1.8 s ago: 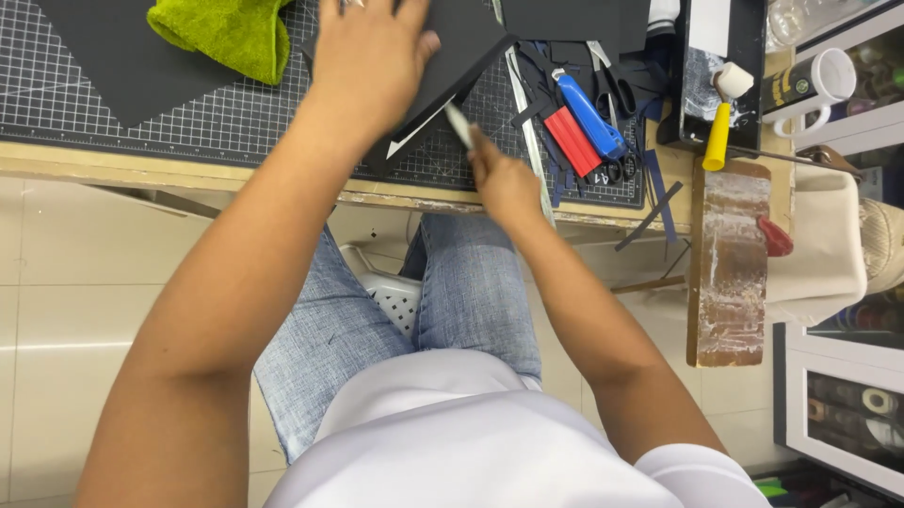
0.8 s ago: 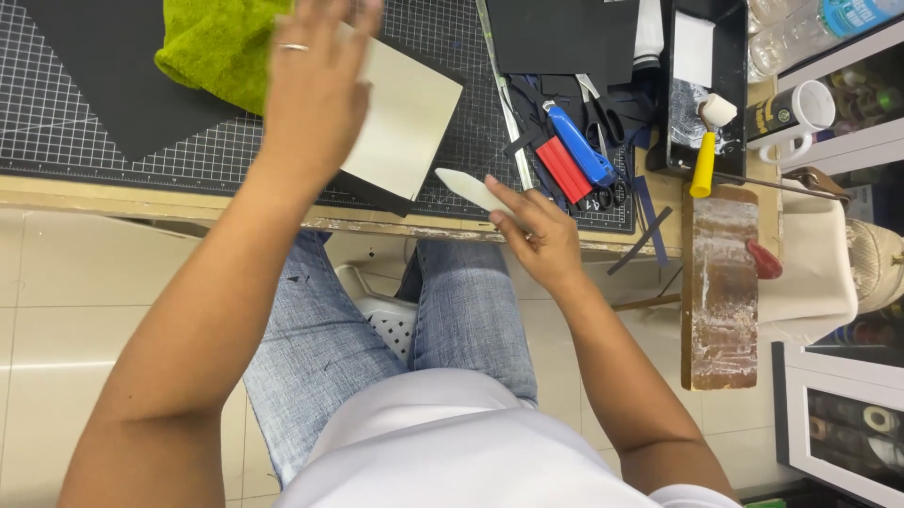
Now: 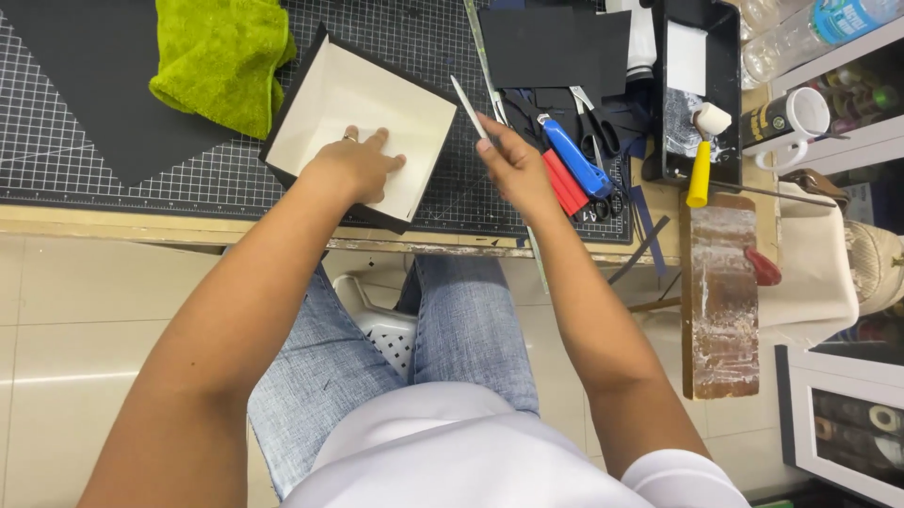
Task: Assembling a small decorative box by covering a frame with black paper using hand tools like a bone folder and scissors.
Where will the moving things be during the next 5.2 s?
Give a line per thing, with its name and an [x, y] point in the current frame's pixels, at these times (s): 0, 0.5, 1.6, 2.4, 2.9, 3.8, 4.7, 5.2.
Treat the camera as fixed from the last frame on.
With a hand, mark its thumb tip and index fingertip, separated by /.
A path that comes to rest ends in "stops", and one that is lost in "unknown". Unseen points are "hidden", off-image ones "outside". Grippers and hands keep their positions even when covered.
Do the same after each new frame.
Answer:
black paper-covered box with cream interior: [362, 124] [359, 123] [371, 133] [378, 144] [381, 148] [382, 147] [386, 152] [368, 156]
white bone folder: [477, 124] [474, 123] [482, 94] [489, 208] [501, 159] [531, 143] [496, 179] [488, 110]
left hand: [366, 190]/[394, 160] [372, 190]/[396, 160] [423, 187]/[412, 150] [435, 215]/[440, 194] [416, 208]/[427, 186] [426, 210]/[425, 188] [429, 190]/[425, 173] [407, 229]/[414, 215]
right hand: [480, 141]/[478, 114] [483, 136]/[478, 114] [485, 124]/[483, 93] [505, 235]/[498, 212] [521, 183]/[516, 159] [522, 185]/[530, 151] [497, 206]/[496, 183] [493, 144]/[501, 113]

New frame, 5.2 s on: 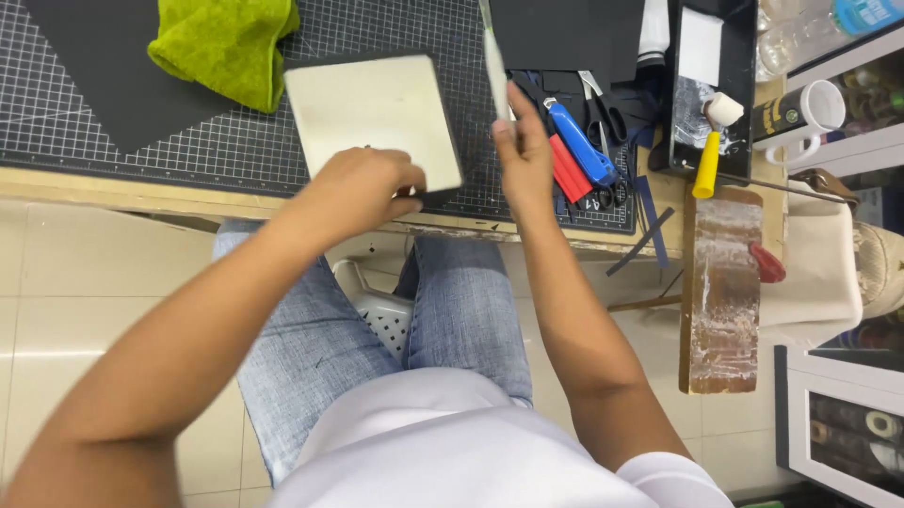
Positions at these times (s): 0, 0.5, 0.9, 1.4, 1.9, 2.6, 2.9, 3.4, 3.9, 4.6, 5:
black paper-covered box with cream interior: [374, 127] [377, 109] [390, 106] [393, 101] [395, 92] [344, 52] [364, 103] [379, 115] [381, 126] stops
white bone folder: [499, 87] [508, 140] [499, 180] [510, 179] [502, 202] [638, 148] stops
small black-handled scissors: [605, 192] [605, 192] [605, 192] [605, 192] [605, 192] [622, 190] [618, 184] [651, 189] [488, 237] [490, 237] [516, 221]
left hand: [411, 204]/[418, 191] [459, 148]/[454, 136] [485, 121]/[458, 113] [489, 135]/[474, 111] [479, 146]/[472, 120] [336, 56]/[298, 23] [409, 137]/[394, 125] [442, 138]/[435, 121] [450, 158]/[441, 138] [452, 157]/[442, 138] [453, 150]/[449, 139]
right hand: [502, 122]/[512, 90] [510, 151]/[515, 126] [496, 180]/[507, 153] [503, 184]/[506, 163] [502, 202]/[506, 179] [620, 190]/[628, 189] [609, 188]/[623, 186] [632, 210]/[647, 216] [475, 261]/[475, 273] [483, 257]/[481, 278] [495, 235]/[492, 252]

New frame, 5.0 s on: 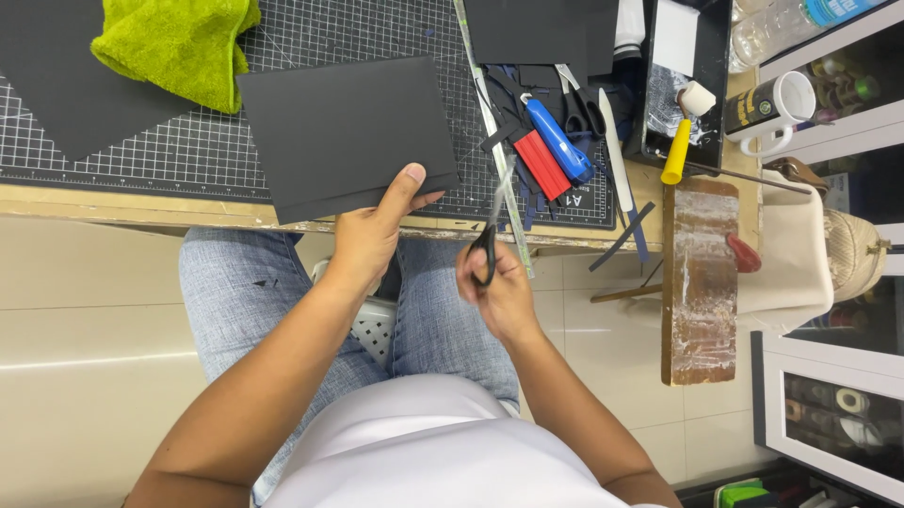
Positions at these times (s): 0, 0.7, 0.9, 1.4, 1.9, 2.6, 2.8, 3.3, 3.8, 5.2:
black paper-covered box with cream interior: [347, 137] [359, 123] [350, 108] [353, 110] [332, 108] [336, 113] [336, 115] [334, 115] [335, 116] [372, 89]
small black-handled scissors: [492, 230] [531, 151] [523, 163] [520, 126] [426, 240] [366, 253] [364, 254] [365, 253] [365, 255] [565, 146]
left hand: [421, 162]/[418, 150] [424, 153]/[413, 137] [418, 136]/[405, 114] [420, 140]/[400, 114] [272, 192]/[255, 144] [321, 197]/[312, 163] [320, 196]/[314, 163] [319, 196]/[314, 164] [320, 196]/[315, 164] [303, 95]/[264, 24]
right hand: [470, 246]/[468, 262] [459, 172]/[498, 153] [463, 173]/[501, 160] [456, 144]/[502, 128] [409, 280]/[424, 266] [367, 286]/[385, 295] [366, 282]/[384, 294] [367, 282]/[388, 299] [369, 283]/[393, 305] [535, 161]/[571, 196]

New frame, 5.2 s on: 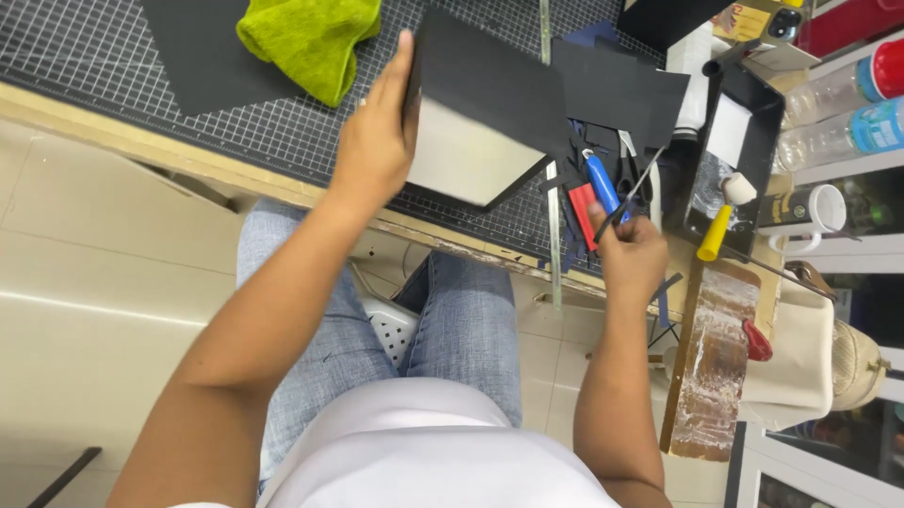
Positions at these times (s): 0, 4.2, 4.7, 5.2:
black paper-covered box with cream interior: [477, 113] [428, 147] stops
small black-handled scissors: [627, 200] [596, 220] stops
yellow-handled glue roller: [725, 214] [725, 214] [747, 212] [744, 165]
right hand: [594, 207]/[620, 246] [795, 234]/[792, 258] [738, 222]/[745, 222] [739, 176]/[753, 166]

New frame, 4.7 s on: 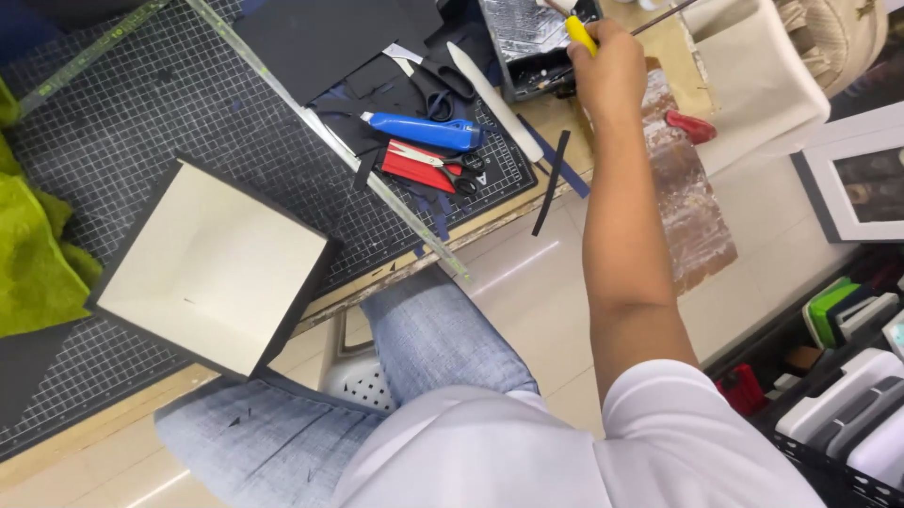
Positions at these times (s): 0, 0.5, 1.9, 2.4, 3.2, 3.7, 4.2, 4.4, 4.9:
black paper-covered box with cream interior: [212, 268] [212, 268] [234, 283] [234, 280] [254, 269] [257, 262] [262, 265] [270, 262] [267, 260]
yellow-handled glue roller: [576, 28] outside outside [567, 39] [507, 28] [321, 255] [289, 229] [244, 203] [245, 183]
right hand: [574, 47]/[584, 37] outside [562, 16]/[564, 1] [572, 31]/[574, 26] [525, 66]/[518, 29] [355, 273]/[326, 253] [316, 249]/[291, 215] [277, 227]/[256, 197] [280, 206]/[253, 177]

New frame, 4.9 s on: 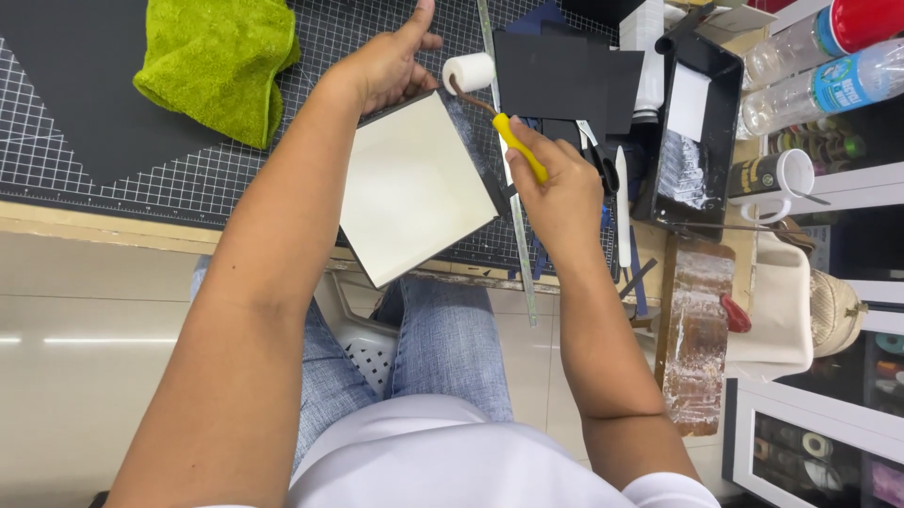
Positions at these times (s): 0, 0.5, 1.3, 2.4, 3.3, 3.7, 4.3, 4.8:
yellow-handled glue roller: [501, 123] [494, 126] [505, 125] [534, 192] [562, 234] [571, 244] [560, 215] [568, 232]
left hand: outside/[444, 44] [424, 0]/[443, 43] [423, 1]/[444, 38] [434, 9]/[473, 19] [440, 25]/[468, 41] [437, 26]/[463, 50] [438, 31]/[455, 57] [438, 30]/[457, 55]
right hand: [515, 156]/[515, 123] [510, 156]/[511, 124] [516, 163]/[519, 129] [548, 224]/[550, 191] [579, 271]/[581, 236] [590, 273]/[592, 242] [574, 247]/[580, 214] [582, 267]/[591, 231]

